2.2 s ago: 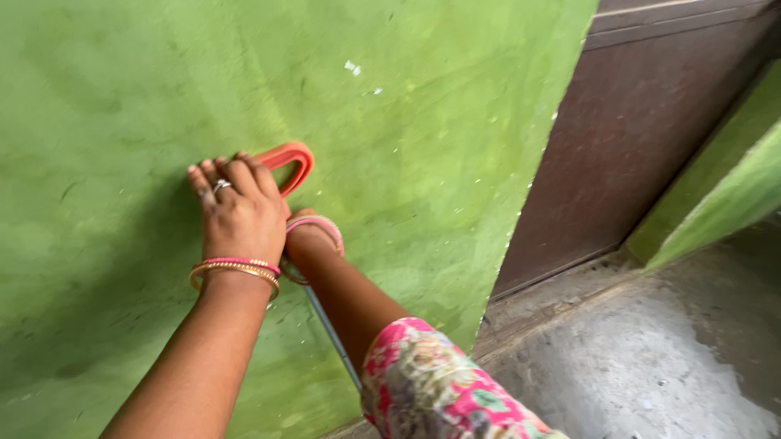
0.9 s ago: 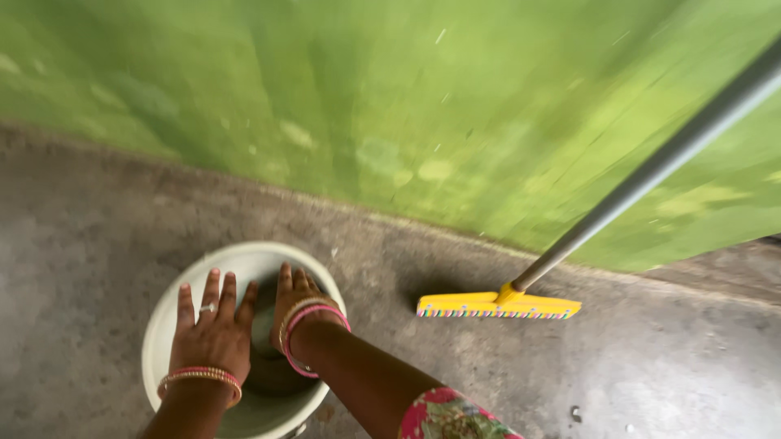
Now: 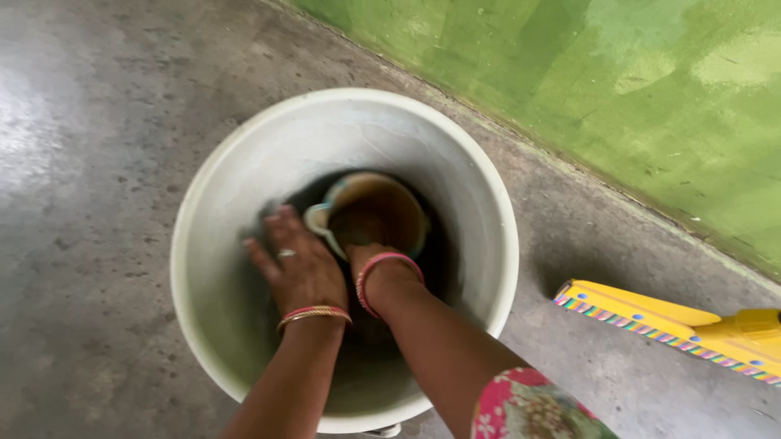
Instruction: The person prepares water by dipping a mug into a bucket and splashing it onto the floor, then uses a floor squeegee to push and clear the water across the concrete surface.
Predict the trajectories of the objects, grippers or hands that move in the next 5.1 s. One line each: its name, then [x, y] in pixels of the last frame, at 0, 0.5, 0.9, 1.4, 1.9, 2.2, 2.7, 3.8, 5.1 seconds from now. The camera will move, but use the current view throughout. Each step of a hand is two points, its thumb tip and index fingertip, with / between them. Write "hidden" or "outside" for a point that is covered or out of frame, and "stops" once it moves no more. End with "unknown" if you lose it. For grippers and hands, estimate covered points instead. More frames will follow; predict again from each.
cream and teal plastic mug: [372, 219] [342, 231] [341, 228] [341, 238] [349, 238] [345, 220] [346, 227] [401, 122] hidden
left hand: [321, 251]/[299, 217] [340, 286]/[330, 252] [357, 290]/[347, 263] [366, 290]/[356, 257] [368, 290]/[357, 255] [347, 277]/[347, 240] [355, 285]/[353, 257] [323, 223]/[340, 191] unknown
right hand: [354, 284]/[349, 237] [359, 292]/[343, 264] [356, 286]/[343, 262] [362, 287]/[348, 267] [373, 276]/[361, 259] [369, 268]/[357, 254] [379, 278]/[368, 267] [517, 233]/[473, 219] unknown

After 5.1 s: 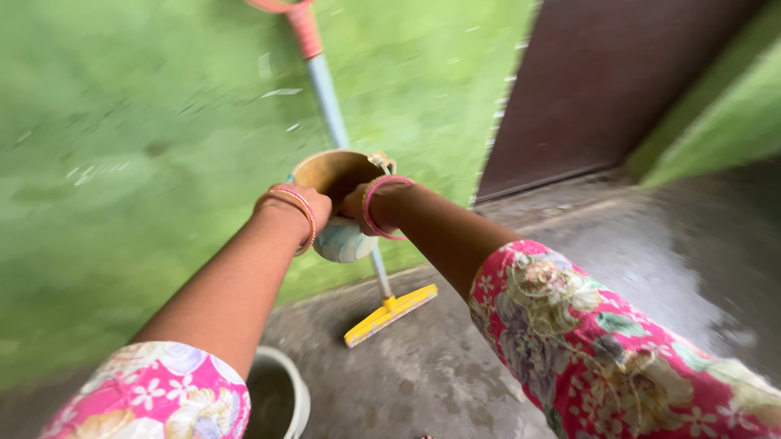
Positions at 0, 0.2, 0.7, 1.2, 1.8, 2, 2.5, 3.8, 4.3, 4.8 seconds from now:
cream and teal plastic mug: [340, 204] [409, 194] [560, 212] [642, 239] [718, 276] [724, 279] [703, 282] [716, 296] [690, 339] [711, 325]
left hand: [294, 231]/[306, 221] [363, 216]/[372, 206] [512, 220]/[519, 215] [598, 240]/[601, 235] [669, 268]/[671, 266] [676, 270]/[679, 268] [661, 275]/[660, 276] [653, 277]/[658, 270] [649, 287]/[653, 280] [645, 292]/[651, 285]
right hand: [368, 224]/[348, 225] [432, 220]/[416, 217] [581, 248]/[552, 234] [664, 274]/[636, 262] [738, 313]/[704, 296] [743, 313]/[710, 298] [721, 315]/[692, 300] [699, 279]/[694, 281] [694, 325]/[685, 325] [698, 303]/[696, 305]

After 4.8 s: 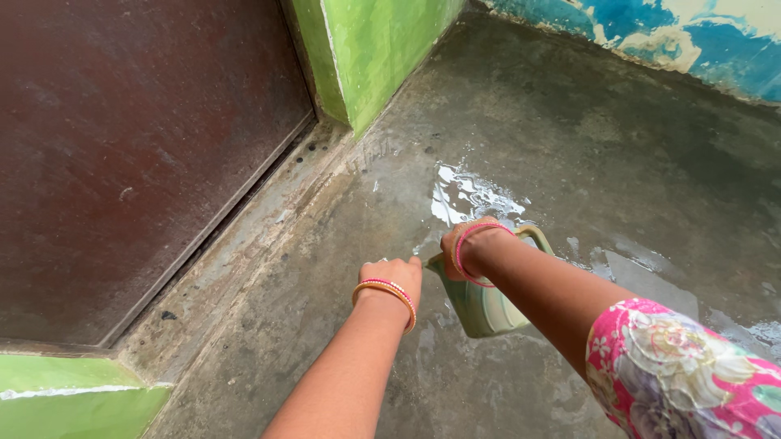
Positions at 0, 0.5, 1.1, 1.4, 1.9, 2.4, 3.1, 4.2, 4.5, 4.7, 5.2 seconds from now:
cream and teal plastic mug: [488, 284] [525, 323] [583, 361] [514, 294] [458, 276] [420, 272] [331, 312] outside outside outside outside
left hand: [401, 297]/[406, 275] [408, 308]/[414, 283] [440, 321]/[448, 295] [443, 316]/[451, 280] [411, 303]/[419, 257] [386, 297]/[391, 253] [312, 363]/[303, 312] outside outside outside outside
right hand: [461, 268]/[464, 260] [513, 306]/[500, 291] [567, 331]/[555, 316] [516, 303]/[511, 296] [461, 277]/[453, 267] [433, 274]/[425, 264] [349, 307]/[340, 297] outside outside outside outside

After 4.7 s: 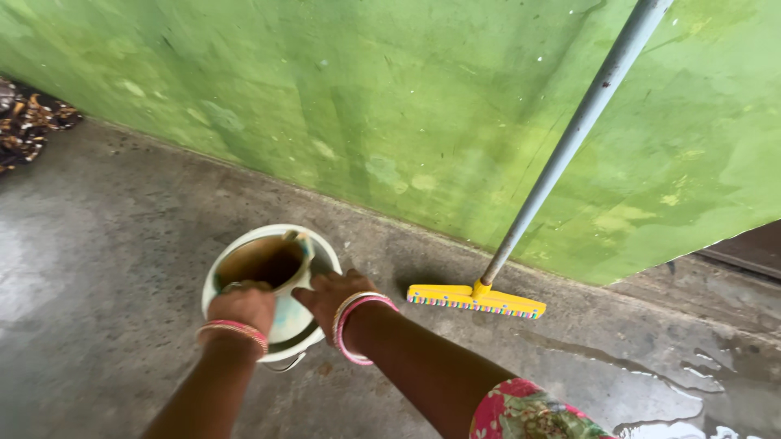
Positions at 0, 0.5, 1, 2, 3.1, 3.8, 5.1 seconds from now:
floor squeegee with yellow head, grey pole and red handle: [566, 149] [566, 149] [566, 149] [566, 149] [566, 149] [580, 116] [589, 148]
cream and teal plastic mug: [269, 283] [280, 297] hidden hidden hidden hidden hidden
left hand: [257, 308]/[257, 304] [324, 312]/[324, 284] [442, 180]/[467, 143] outside outside outside outside
right hand: [333, 329]/[302, 297] [388, 314]/[357, 277] [522, 190]/[474, 133] outside outside outside outside

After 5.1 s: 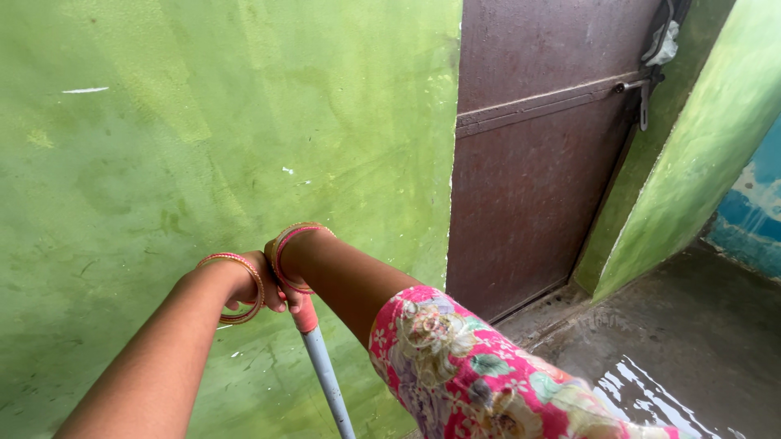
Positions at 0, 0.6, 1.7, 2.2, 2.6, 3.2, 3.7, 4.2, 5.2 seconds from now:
floor squeegee with yellow head, grey pole and red handle: [330, 384] [346, 386] [677, 280] [724, 294] [751, 309] [725, 329] [734, 330] [745, 330] [753, 358]
left hand: [275, 312]/[280, 300] [308, 301]/[307, 293] [656, 258]/[660, 252] [753, 280]/[744, 273] [738, 283]/[753, 282] [744, 327]/[730, 318] [758, 316]/outside [775, 306]/outside outside/[777, 342]
right hand: [297, 304]/[285, 301] [325, 282]/[318, 281] [702, 265]/[700, 267] [773, 287]/[773, 289] outside [775, 341]/[769, 335] [765, 334]/[756, 319] outside/[780, 318] outside

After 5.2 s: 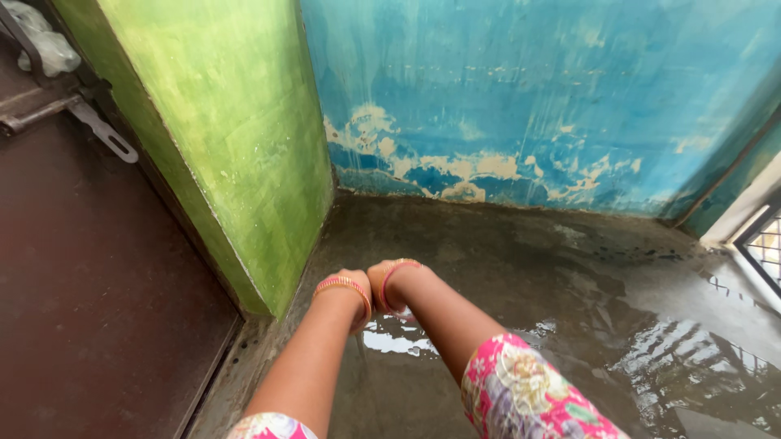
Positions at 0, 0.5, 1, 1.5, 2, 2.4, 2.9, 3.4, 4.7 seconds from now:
floor squeegee with yellow head, grey pole and red handle: [366, 320] [371, 339] [371, 376] [376, 378] [371, 383] [372, 383] [385, 391] hidden outside
left hand: [365, 316]/[363, 302] [378, 343]/[375, 331] [375, 366]/[371, 358] [381, 378]/[361, 342] [372, 370]/[354, 343] [356, 367]/[340, 346] [387, 383]/[373, 366] [424, 438]/[412, 420] outside/[434, 437]
right hand: [386, 311]/[387, 303] [393, 332]/[390, 323] [388, 358]/[384, 348] [396, 358]/[402, 342] [374, 375]/[384, 348] [373, 375]/[377, 354] [403, 379]/[408, 361] [430, 420]/[431, 397] outside

